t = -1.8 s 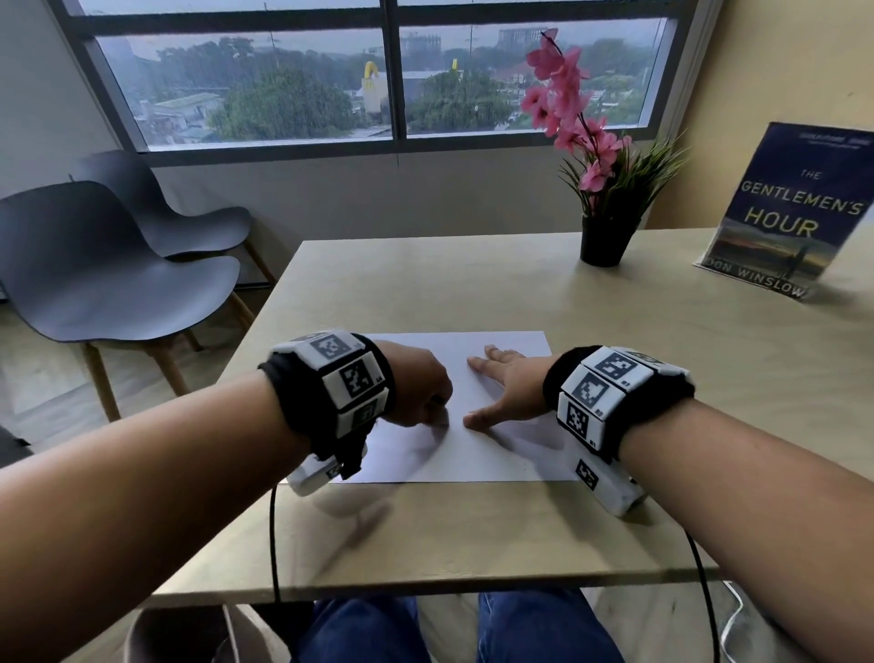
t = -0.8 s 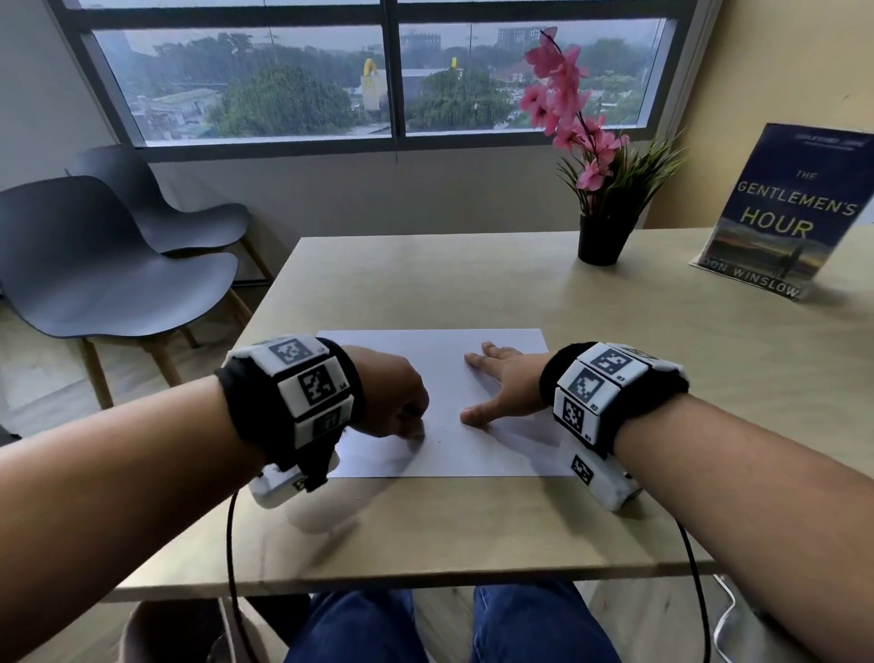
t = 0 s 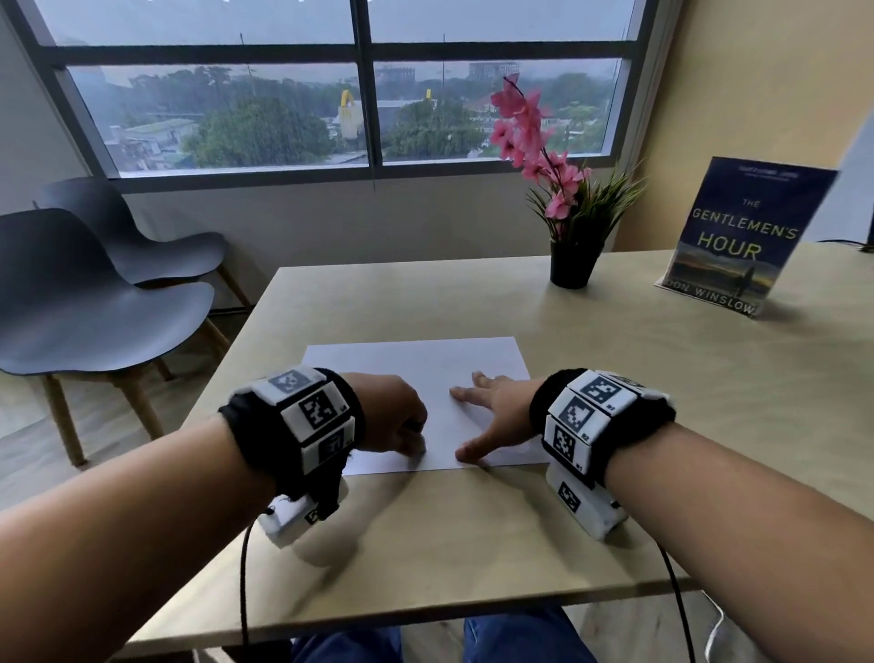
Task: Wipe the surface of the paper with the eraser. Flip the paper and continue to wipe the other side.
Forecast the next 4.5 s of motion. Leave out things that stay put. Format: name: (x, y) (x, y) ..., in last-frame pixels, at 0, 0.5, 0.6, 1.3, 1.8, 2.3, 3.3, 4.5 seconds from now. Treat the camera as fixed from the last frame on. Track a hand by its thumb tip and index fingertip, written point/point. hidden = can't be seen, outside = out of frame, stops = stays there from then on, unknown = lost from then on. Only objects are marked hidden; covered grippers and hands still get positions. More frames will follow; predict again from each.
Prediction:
white sheet of paper: (423, 399) (423, 399) (423, 399) (423, 399) (416, 408) (406, 425) (377, 439) (407, 431)
small white eraser: hidden hidden hidden hidden (400, 400) (442, 392) (448, 407) (442, 317)
left hand: (426, 437)/(406, 433) (436, 420)/(414, 417) (441, 434)/(420, 431) (434, 446)/(412, 440) (407, 401)/(385, 406) (448, 393)/(441, 371) (348, 330)/(361, 330) (321, 418)/(337, 384)
right hand: (456, 457)/(452, 384) (452, 454)/(453, 382) (453, 454)/(453, 382) (451, 454)/(452, 382) (458, 461)/(451, 389) (434, 404)/(445, 405) (440, 421)/(445, 407) (434, 325)/(450, 322)

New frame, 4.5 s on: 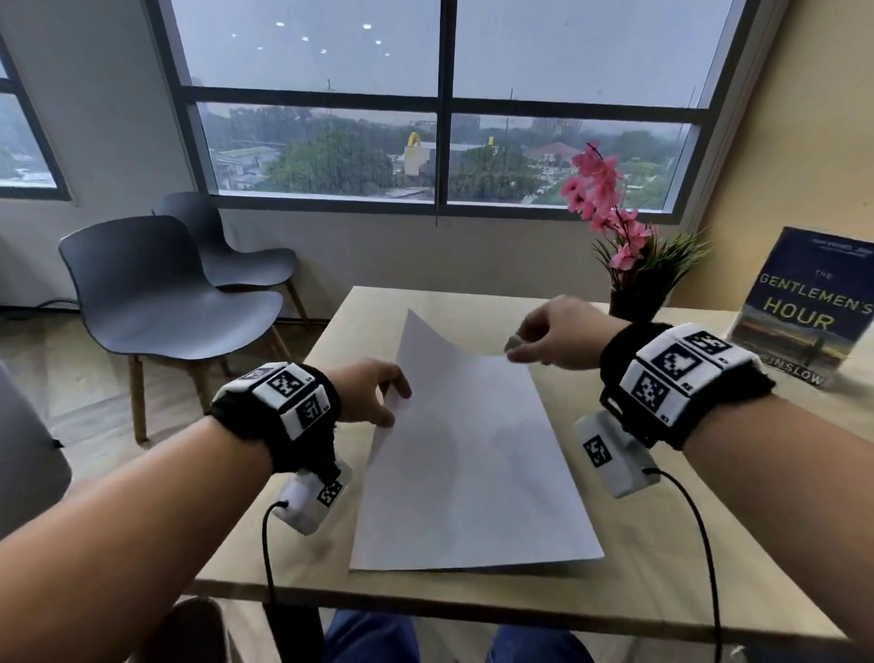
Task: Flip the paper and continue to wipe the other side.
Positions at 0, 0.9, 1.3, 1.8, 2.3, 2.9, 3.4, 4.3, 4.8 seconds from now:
white sheet of paper: (468, 444) (484, 447) stops
small white eraser: (513, 344) (423, 412) (418, 414) (425, 442) (435, 436) (445, 449) (461, 457) (454, 427) (468, 453)
left hand: (393, 420)/(408, 393) (418, 457)/(415, 386) (418, 457)/(413, 388) (420, 457)/(415, 388) (421, 456)/(414, 388) (422, 458)/(415, 390) (422, 459)/(414, 393) (451, 465)/(446, 392) (453, 465)/(458, 395)
right hand: (507, 351)/(519, 351) (417, 414)/(429, 405) (412, 415)/(425, 408) (417, 443)/(432, 436) (427, 440)/(441, 431) (440, 451)/(454, 441) (455, 458)/(465, 450) (447, 432)/(458, 423) (462, 454)/(471, 445)

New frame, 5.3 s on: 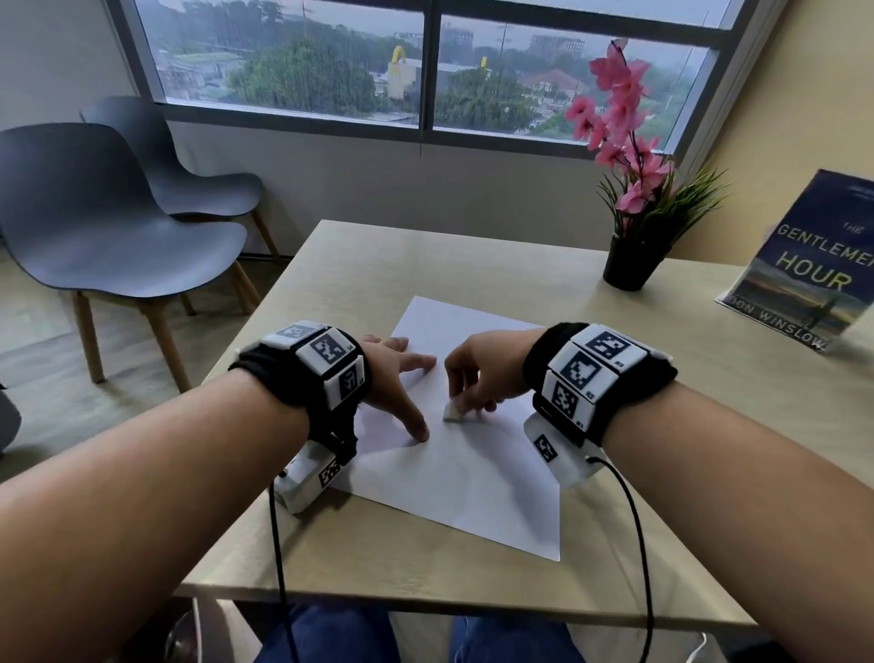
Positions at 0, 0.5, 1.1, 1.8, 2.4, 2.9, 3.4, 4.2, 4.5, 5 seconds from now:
small white eraser: (453, 411) (466, 417) (478, 409) (495, 427) (511, 453) (517, 458) (489, 447) (495, 435) (502, 426) (516, 440)
left hand: (426, 434)/(435, 352) (428, 432)/(433, 351) (428, 433)/(433, 351) (428, 433)/(433, 351) (427, 433)/(433, 352) (425, 434)/(434, 354) (455, 452)/(467, 374) stops
right hand: (446, 417)/(459, 405) (458, 421)/(472, 411) (476, 412)/(483, 401) (493, 429)/(497, 418) (512, 451)/(516, 443) (519, 457)/(521, 448) (483, 451)/(496, 437) (488, 437)/(500, 423) (497, 429)/(507, 417) (518, 437)/(521, 429)

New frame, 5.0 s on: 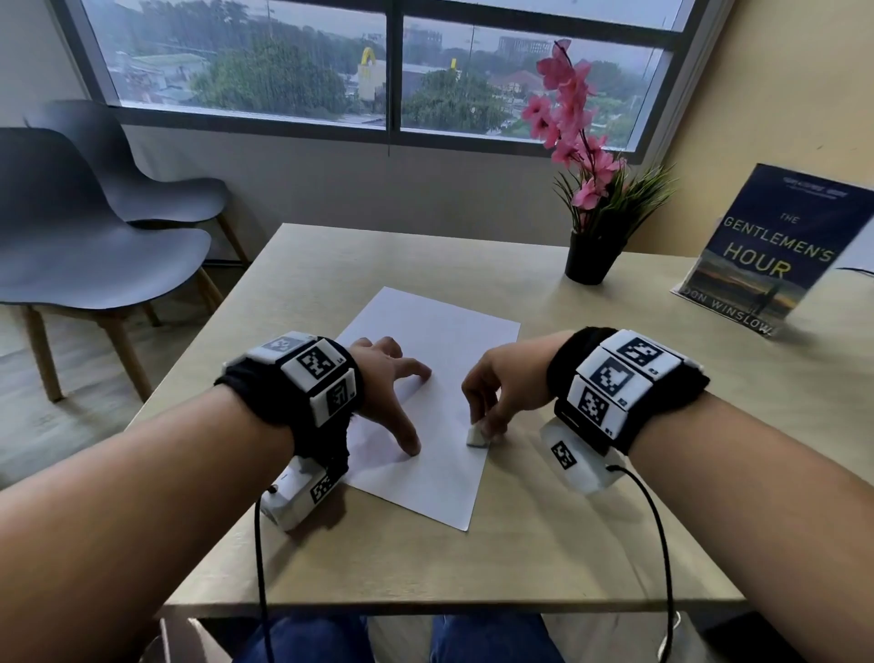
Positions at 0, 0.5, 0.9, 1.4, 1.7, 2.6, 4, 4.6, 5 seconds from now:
white sheet of paper: (421, 396) (421, 396) (421, 396) (399, 384) (392, 386) (387, 383) (396, 186) (379, 396) (361, 383)
small white eraser: (477, 436) (469, 410) (472, 417) (481, 424) (461, 437) (454, 441) (508, 212) (452, 349) (447, 376)
left hand: (419, 452)/(432, 372) (419, 450)/(433, 370) (420, 451)/(432, 370) (407, 412)/(394, 362) (327, 359)/(294, 346) (349, 356)/(314, 351) (299, 246)/(312, 240) (345, 399)/(354, 357) (337, 420)/(353, 370)
right hand: (479, 433)/(482, 425) (469, 410)/(473, 401) (470, 417)/(478, 407) (472, 429)/(488, 414) (451, 439)/(468, 421) (442, 444)/(456, 423) (502, 201)/(509, 202) (447, 343)/(455, 347) (445, 372)/(455, 370)

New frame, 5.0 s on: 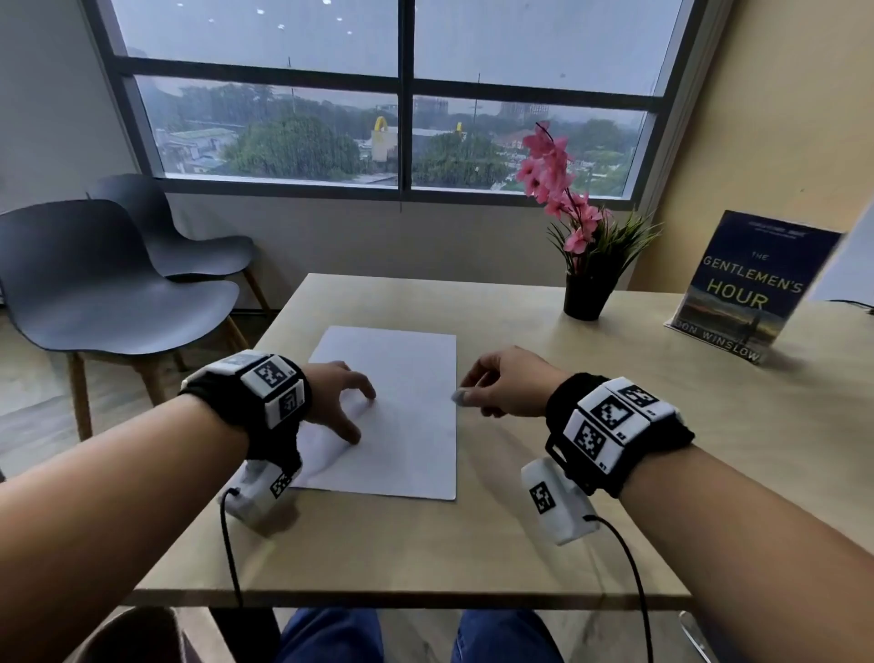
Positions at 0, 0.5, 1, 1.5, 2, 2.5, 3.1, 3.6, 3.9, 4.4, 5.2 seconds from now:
white sheet of paper: (382, 406) (377, 396) (381, 395) (381, 395) (381, 395) (381, 395) (381, 395) (371, 388) (368, 376) stops
small white eraser: (457, 398) (430, 424) (442, 449) (443, 439) (432, 430) (425, 450) (432, 450) (437, 437) (430, 428) (423, 449) (458, 441)
left hand: (361, 439)/(374, 397) (386, 469)/(404, 399) (387, 468)/(406, 396) (387, 470)/(404, 397) (387, 469)/(404, 396) (387, 471)/(405, 397) (387, 464)/(404, 392) (378, 468)/(399, 399) (377, 468)/(399, 399) (377, 468)/(400, 398) (375, 462)/(392, 394)
right hand: (455, 394)/(464, 393) (425, 425)/(432, 415) (436, 449)/(438, 442) (440, 441)/(444, 434) (431, 431)/(436, 424) (421, 450)/(428, 442) (427, 454)/(432, 445) (432, 439)/(440, 431) (425, 433)/(432, 425) (418, 452)/(427, 442) (450, 444)/(456, 437)

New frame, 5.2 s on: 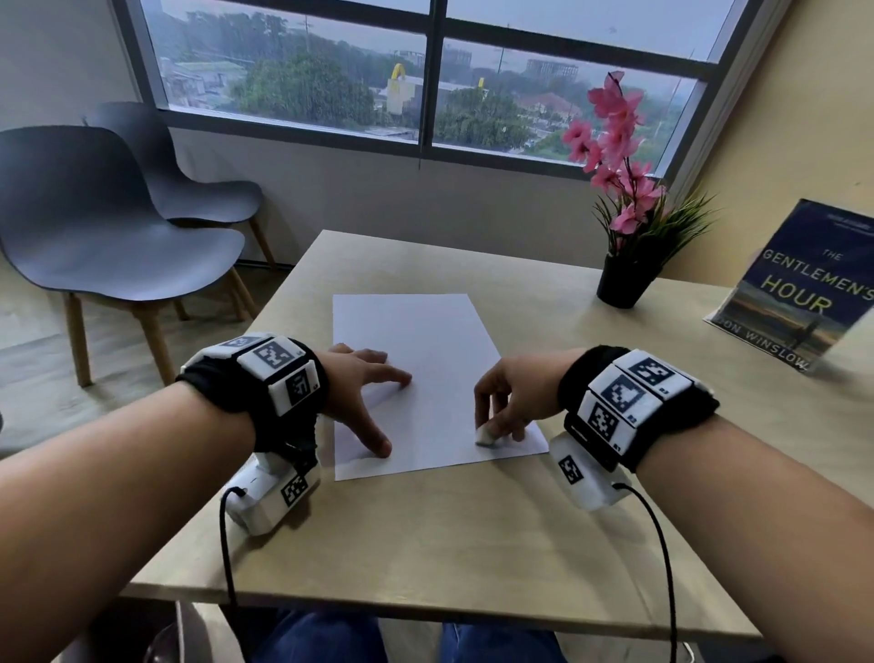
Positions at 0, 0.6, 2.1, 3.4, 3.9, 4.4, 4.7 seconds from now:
small white eraser: (485, 436) (466, 433) (445, 433) (453, 409) (437, 440) (435, 417) (444, 432)
right hand: (476, 439)/(482, 431) (464, 432)/(468, 425) (438, 432)/(448, 424) (444, 416)/(456, 404) (430, 443)/(444, 429) (426, 426)/(439, 413) (436, 435)/(448, 423)

